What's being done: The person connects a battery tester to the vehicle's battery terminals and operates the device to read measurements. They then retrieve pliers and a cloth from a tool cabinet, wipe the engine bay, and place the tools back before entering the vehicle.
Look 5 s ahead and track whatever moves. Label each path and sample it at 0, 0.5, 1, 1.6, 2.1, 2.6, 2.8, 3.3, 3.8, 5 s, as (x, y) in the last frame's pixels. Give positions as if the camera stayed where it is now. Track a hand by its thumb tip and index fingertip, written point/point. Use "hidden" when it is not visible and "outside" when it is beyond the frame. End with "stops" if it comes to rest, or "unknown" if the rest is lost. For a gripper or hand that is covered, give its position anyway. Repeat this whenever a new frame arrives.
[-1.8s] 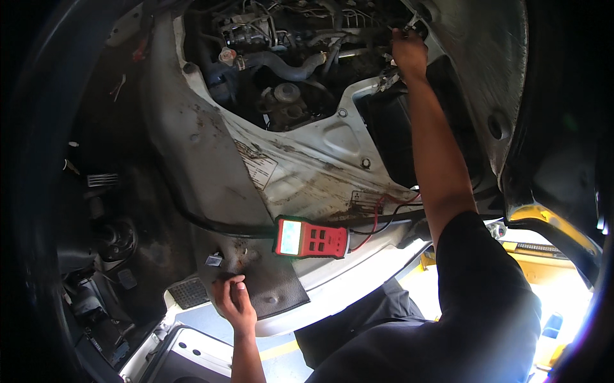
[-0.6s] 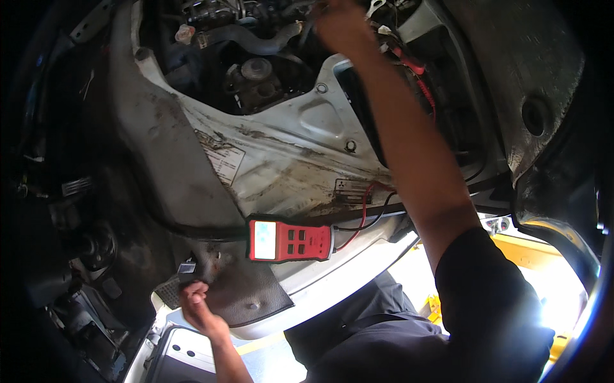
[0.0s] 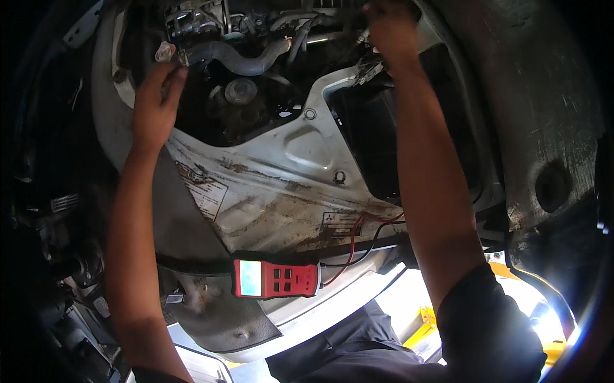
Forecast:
left hand: (183, 76)/(179, 73) (190, 92)/(185, 83) (189, 93)/(184, 84) (125, 89)/(114, 82) (128, 60)/(126, 57) outside outside (261, 6)/(258, 10) (266, 3)/(260, 5) (272, 0)/(257, 2)
right hand: (370, 11)/outside (331, 48)/(340, 40) (301, 71)/(304, 68) (269, 13)/(277, 12) (308, 58)/(321, 63) (319, 250)/(321, 240) (350, 264)/(355, 254) (352, 271)/(357, 262) (366, 275)/(360, 268) (383, 278)/(372, 273)

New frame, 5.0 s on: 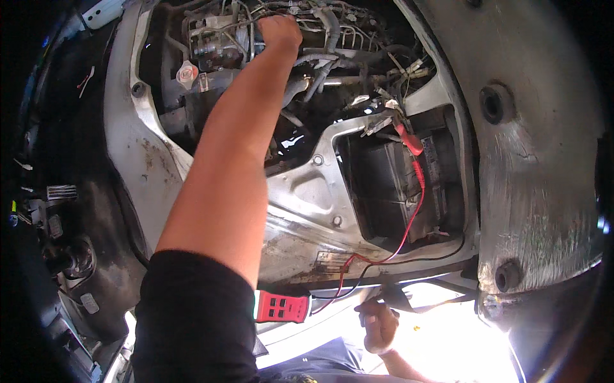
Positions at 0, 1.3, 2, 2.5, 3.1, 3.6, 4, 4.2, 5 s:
left hand: (301, 29)/(286, 28) outside outside outside outside (290, 376)/(285, 367) (255, 331)/(250, 321) (253, 325)/(242, 315) (261, 307)/(235, 284)
right hand: (367, 313)/(357, 308) (338, 377)/(328, 377) outside outside (409, 321)/(401, 312) (341, 190)/(345, 178) (404, 145)/(410, 130) (418, 151)/(427, 139) (420, 155)/(426, 140)

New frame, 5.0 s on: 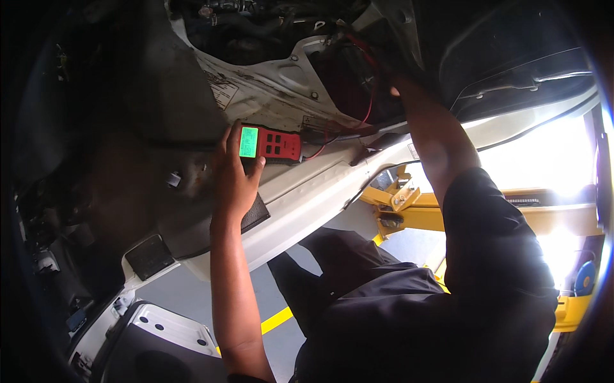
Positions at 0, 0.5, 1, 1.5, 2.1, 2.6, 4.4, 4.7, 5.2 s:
red battery tester with clamp leads: (270, 144) (271, 142) (274, 143) (267, 141) (291, 200) (294, 286) outside outside outside
left hand: (260, 158)/(238, 124) (261, 157)/(242, 123) (264, 161)/(251, 124) (253, 170)/(249, 123) (299, 228)/(266, 197) (319, 293)/(275, 292) outside outside outside
right hand: (374, 60)/(377, 52) (394, 87)/(395, 80) (364, 50)/(364, 41) (352, 56)/(354, 50) (348, 51)/(353, 46) (347, 142)/(329, 149) outside outside outside

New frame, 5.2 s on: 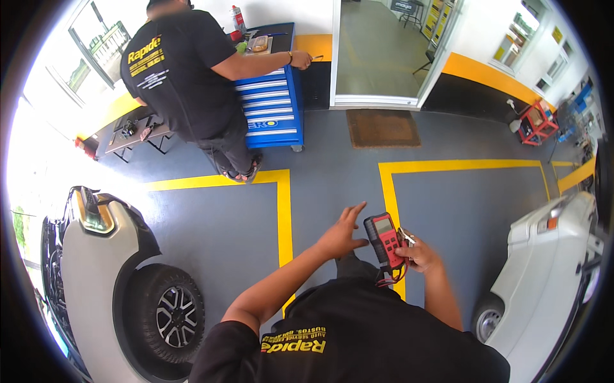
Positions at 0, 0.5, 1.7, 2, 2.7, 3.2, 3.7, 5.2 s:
red battery tester with clamp leads: (385, 239) (353, 38) (269, 29) stops
purple and green cloth: (241, 47) (241, 47) (221, 43) (277, 39) (308, 55) (303, 56) (301, 62) (280, 108)
blue tool drawer with silver handle: (264, 103) (264, 103) hidden hidden (272, 106) (272, 108) (251, 113) (222, 104)
left hand: (361, 243)/(362, 211) (271, 187)/(271, 193) (224, 44)/(221, 47) (300, 46)/(294, 46) (277, 101)/(279, 110) (274, 106)/(275, 118) (271, 110)/(271, 132) (218, 136)/(209, 135)
right hand: (396, 249)/(390, 234) (356, 34)/(355, 34) (274, 20)/(271, 16) (277, 39)/(273, 40) (315, 49)/(321, 58) (311, 53)/(317, 63) (312, 60)/(317, 69) (287, 116)/(285, 116)

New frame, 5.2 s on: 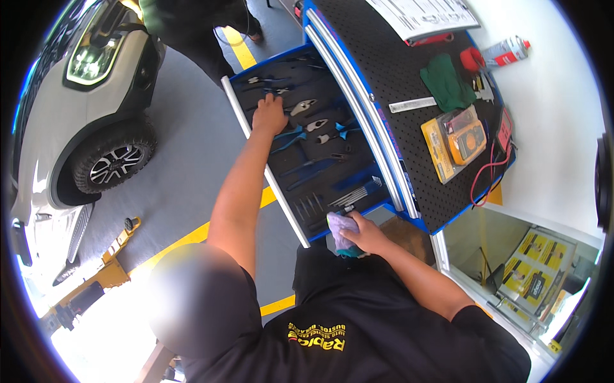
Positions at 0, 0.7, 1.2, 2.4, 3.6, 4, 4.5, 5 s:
purple and green cloth: (343, 233) (341, 221) (262, 232) (198, 324) (146, 362) (145, 373) outside outside
dark-handled slip-joint pliers: hidden (283, 109) (164, 227) (212, 361) (146, 363) (146, 374) outside outside
left hand: (282, 116)/(275, 99) (267, 115)/(266, 113) (182, 234)/(167, 234) (205, 362)/(205, 357) (147, 365)/(146, 362) (147, 376)/(146, 372) outside outside
right hand: (341, 231)/(347, 215) (343, 219)/(349, 209) (260, 230)/(261, 217) (196, 326)/(191, 316) (142, 362)/(143, 359) (144, 375)/(147, 374) outside outside

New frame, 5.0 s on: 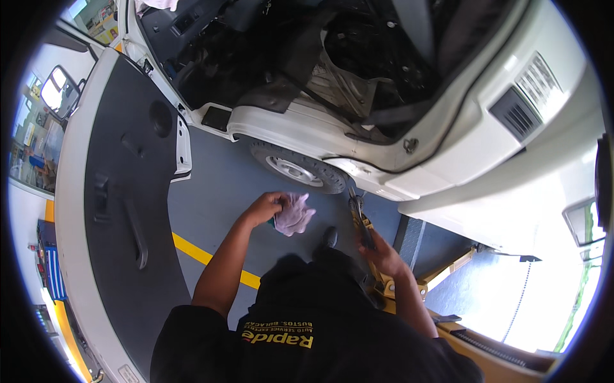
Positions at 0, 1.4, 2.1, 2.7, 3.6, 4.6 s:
purple and green cloth: (293, 214) (389, 48) (380, 44) (383, 49) stops
dark-handled slip-joint pliers: (363, 225) (408, 37) hidden hidden hidden hidden
left hand: (281, 209)/(289, 205) (383, 39)/(388, 38) (399, 22)/(400, 23) (400, 27)/(405, 27) (399, 27)/(406, 24) (386, 34)/(392, 33)
right hand: (361, 250)/(359, 237) (400, 26)/(404, 27) (403, 13)/(400, 13) (395, 17)/(394, 17) (391, 23)/(388, 18) (398, 30)/(402, 29)

